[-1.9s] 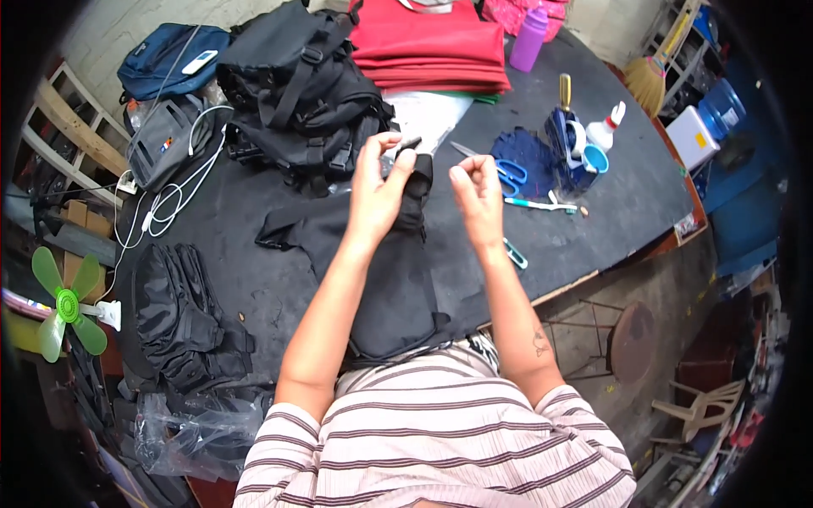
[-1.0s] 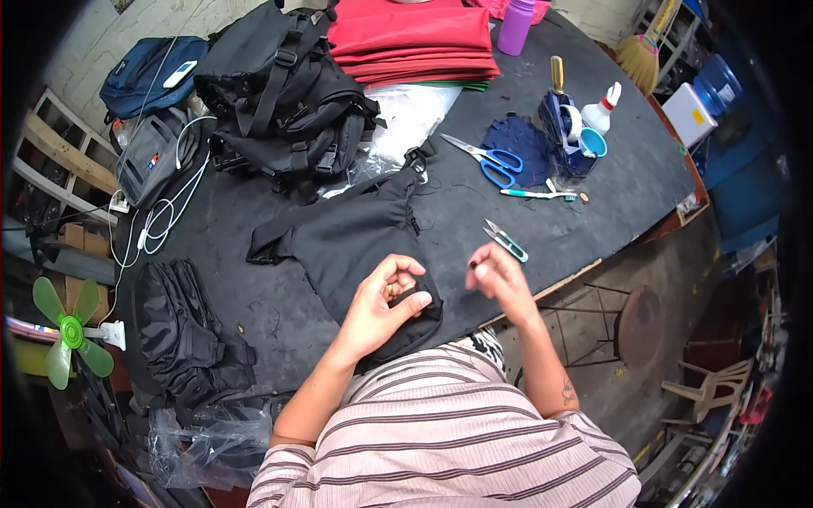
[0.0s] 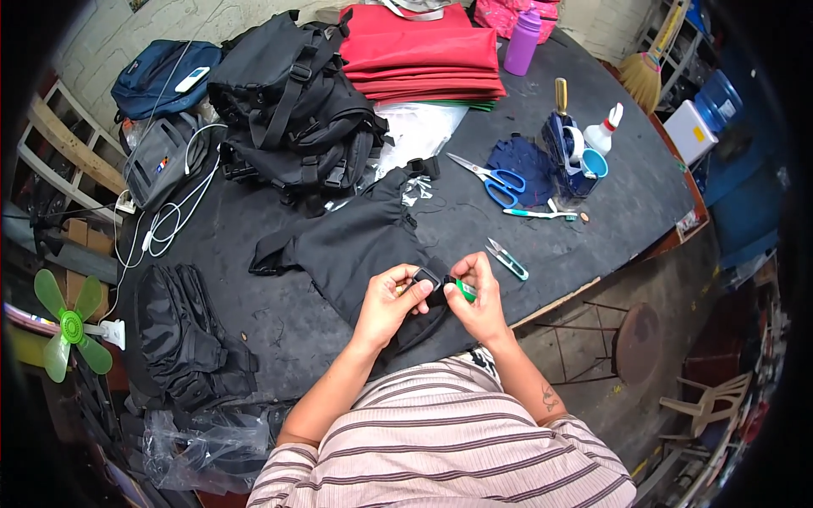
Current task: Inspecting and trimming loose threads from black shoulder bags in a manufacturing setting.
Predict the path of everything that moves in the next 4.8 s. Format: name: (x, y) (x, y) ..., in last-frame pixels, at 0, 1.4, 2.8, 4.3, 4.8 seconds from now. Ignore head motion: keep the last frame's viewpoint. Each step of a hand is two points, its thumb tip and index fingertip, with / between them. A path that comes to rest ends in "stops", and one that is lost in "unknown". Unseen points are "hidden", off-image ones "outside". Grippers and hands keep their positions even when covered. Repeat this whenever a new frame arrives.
black Yamaha shoulder bag: (362, 260) (376, 206) (379, 252) (376, 209) (364, 213)
white and teal toothbrush: (540, 213) (540, 213) (540, 213) (510, 202) (431, 248)
left hand: (429, 280)/(430, 283) (180, 282)/(180, 265) (335, 265)/(363, 247) (303, 142)/(322, 131) (291, 159)/(317, 149)
right hand: (448, 287)/(461, 271) (371, 263)/(325, 261) (444, 196)/(448, 166) (533, 233)/(535, 219) (467, 270)/(466, 259)

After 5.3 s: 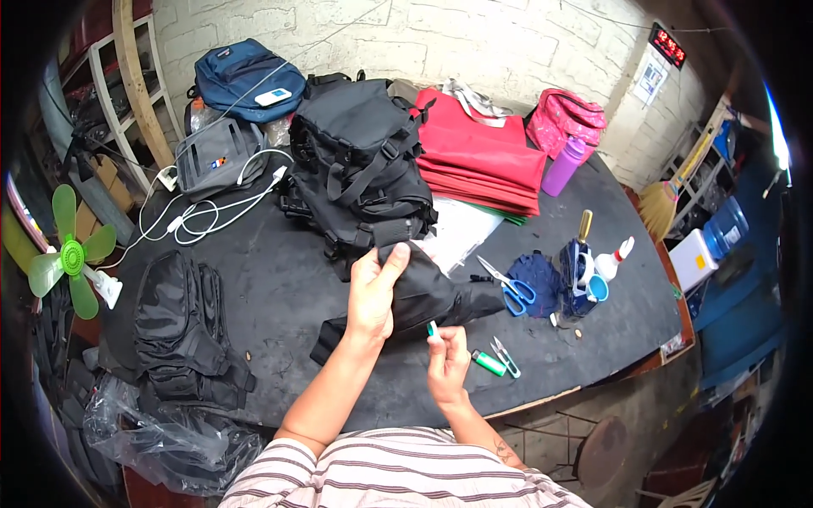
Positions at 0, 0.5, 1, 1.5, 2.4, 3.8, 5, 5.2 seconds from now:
black Yamaha shoulder bag: (419, 292) (434, 295) (436, 304) (431, 308) (424, 237) (443, 298) (425, 272) (441, 292)
white and teal toothbrush: (434, 333) (441, 339) (449, 347) (439, 348) hidden (463, 325) (448, 320) (454, 335)
left hand: (404, 247)/(420, 248) (407, 266)/(425, 259) (447, 261)/(451, 264) (446, 261)/(451, 269) (532, 281)/(493, 284) (435, 248)/(422, 279) (430, 248)/(430, 236) (458, 266)/(459, 261)
right hand: (434, 336)/(435, 338) (437, 333)/(431, 337) (443, 342)/(449, 343) (435, 347)/(440, 351) (509, 306)/(495, 307) (470, 319)/(459, 329) (444, 330)/(448, 332) (454, 336)/(453, 340)

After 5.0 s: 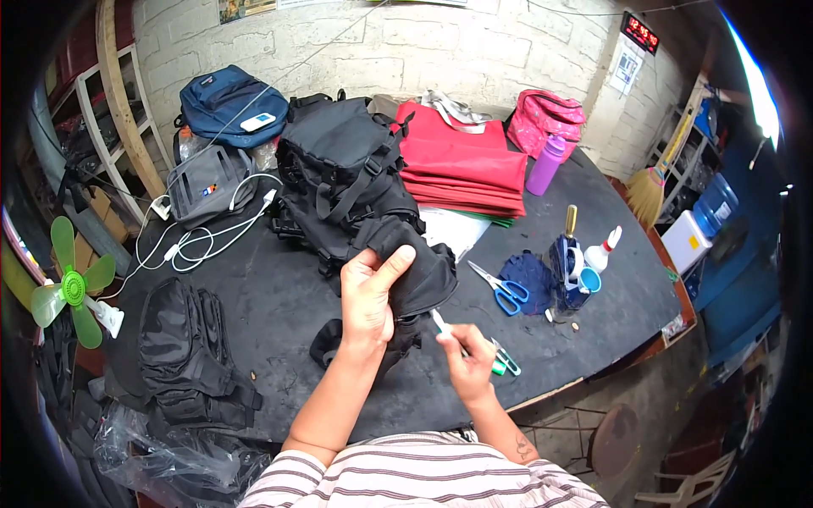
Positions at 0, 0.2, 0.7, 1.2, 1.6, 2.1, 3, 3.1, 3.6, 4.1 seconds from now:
black Yamaha shoulder bag: (414, 279) (431, 297) (444, 292) (436, 300) (430, 289) (432, 291) (378, 339) (380, 343) (420, 336) (415, 346)
white and teal toothbrush: (441, 324) (448, 338) (447, 339) (456, 329) (449, 326) (451, 328) (509, 318) (509, 318) hidden hidden
left hand: (416, 257)/(416, 245) (445, 271)/(446, 267) (450, 269)/(450, 265) (419, 259)/(427, 261) (414, 254)/(425, 252) (436, 250)/(443, 252) (352, 244)/(371, 256) (360, 251)/(381, 264) (369, 280)/(362, 268) (363, 298)/(377, 299)
right hand: (439, 335)/(443, 336) (449, 339)/(449, 344) (446, 339)/(444, 347) (465, 323)/(452, 342) (457, 325)/(447, 337) (459, 325)/(448, 339) (398, 311)/(403, 276) (396, 307)/(399, 277) (431, 303)/(439, 281) (437, 264)/(436, 276)

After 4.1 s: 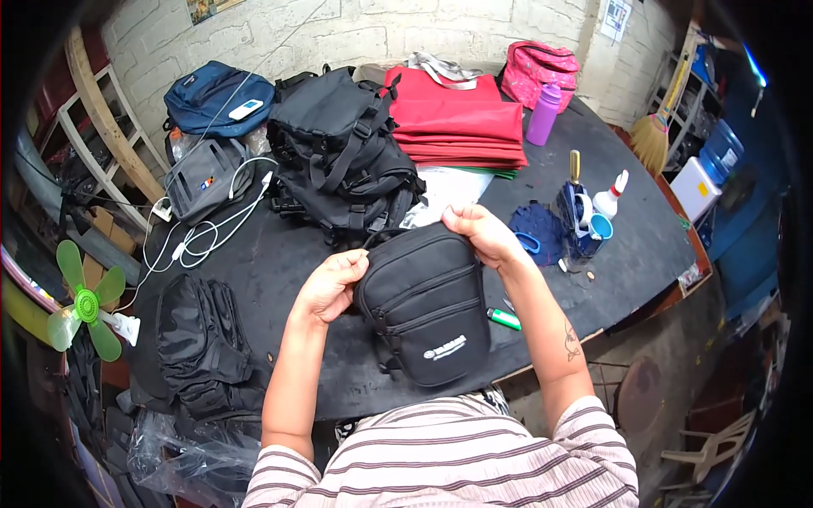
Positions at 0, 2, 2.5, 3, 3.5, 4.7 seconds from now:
black Yamaha shoulder bag: (426, 305) hidden hidden (366, 236) (380, 240) (390, 292)
white and teal toothbrush: hidden (439, 257) (431, 258) (530, 257) (537, 289) (537, 289)
right hand: (438, 219)/(438, 232) (443, 293)/(441, 289) (438, 283)/(444, 287) (522, 260)/(529, 257) (466, 251)/(453, 259) (433, 186)/(424, 191)

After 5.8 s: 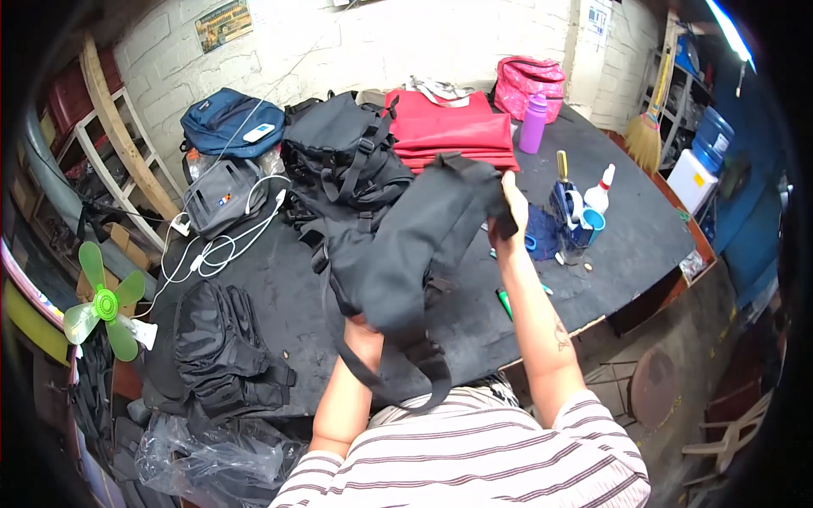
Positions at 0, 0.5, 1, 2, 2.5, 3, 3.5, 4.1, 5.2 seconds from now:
black Yamaha shoulder bag: (406, 248) (415, 287) (434, 251) (424, 245) (435, 272) (414, 281) (422, 278) (429, 293) (428, 242)
left hand: (350, 275)/(374, 253) (398, 247)/(416, 242) (331, 293)/(384, 290) (414, 185)/(421, 175) (411, 233)/(386, 191) (407, 236)/(403, 216) (434, 238)/(439, 228) (356, 244)/(381, 246) (342, 192)/(364, 189)
right hand: (513, 185)/(494, 180) (434, 226)/(411, 217) (508, 145)/(454, 143) (429, 251)/(455, 232) (472, 206)/(471, 212) (455, 257)/(455, 249) (438, 255)/(434, 231) (506, 255)/(457, 229) (493, 184)/(492, 176)

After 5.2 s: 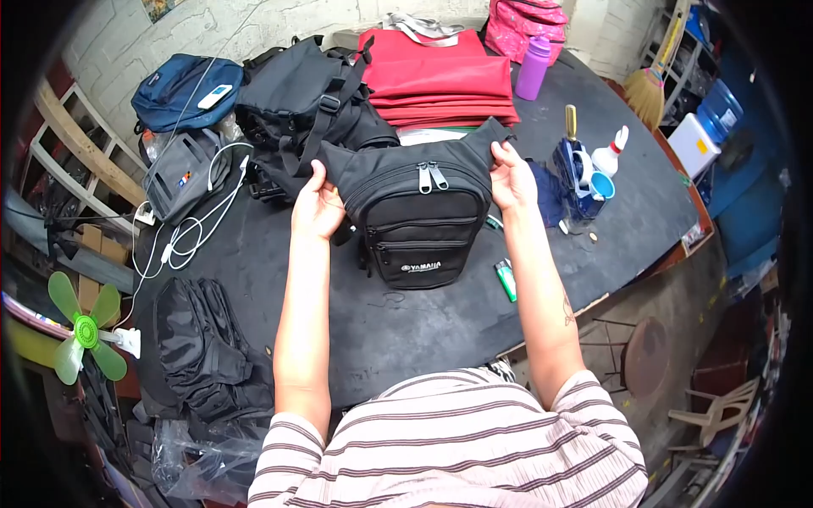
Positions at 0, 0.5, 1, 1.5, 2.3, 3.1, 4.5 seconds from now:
black Yamaha shoulder bag: (417, 216) (384, 260) (394, 257) (409, 284) (411, 280) (414, 270) (288, 86)
left hand: (309, 161)/(336, 155) (400, 118)/(413, 137) (272, 183)/(280, 193) (253, 238)/(260, 234) (431, 355)/(437, 337) (411, 299)/(367, 267) (207, 324)/(202, 326)
right hand: (495, 145)/(492, 133) (420, 177)/(463, 127) (511, 155)/(533, 139) (484, 191)/(506, 165) (475, 330)/(462, 309) (460, 319)/(470, 290) (454, 282)/(453, 281)

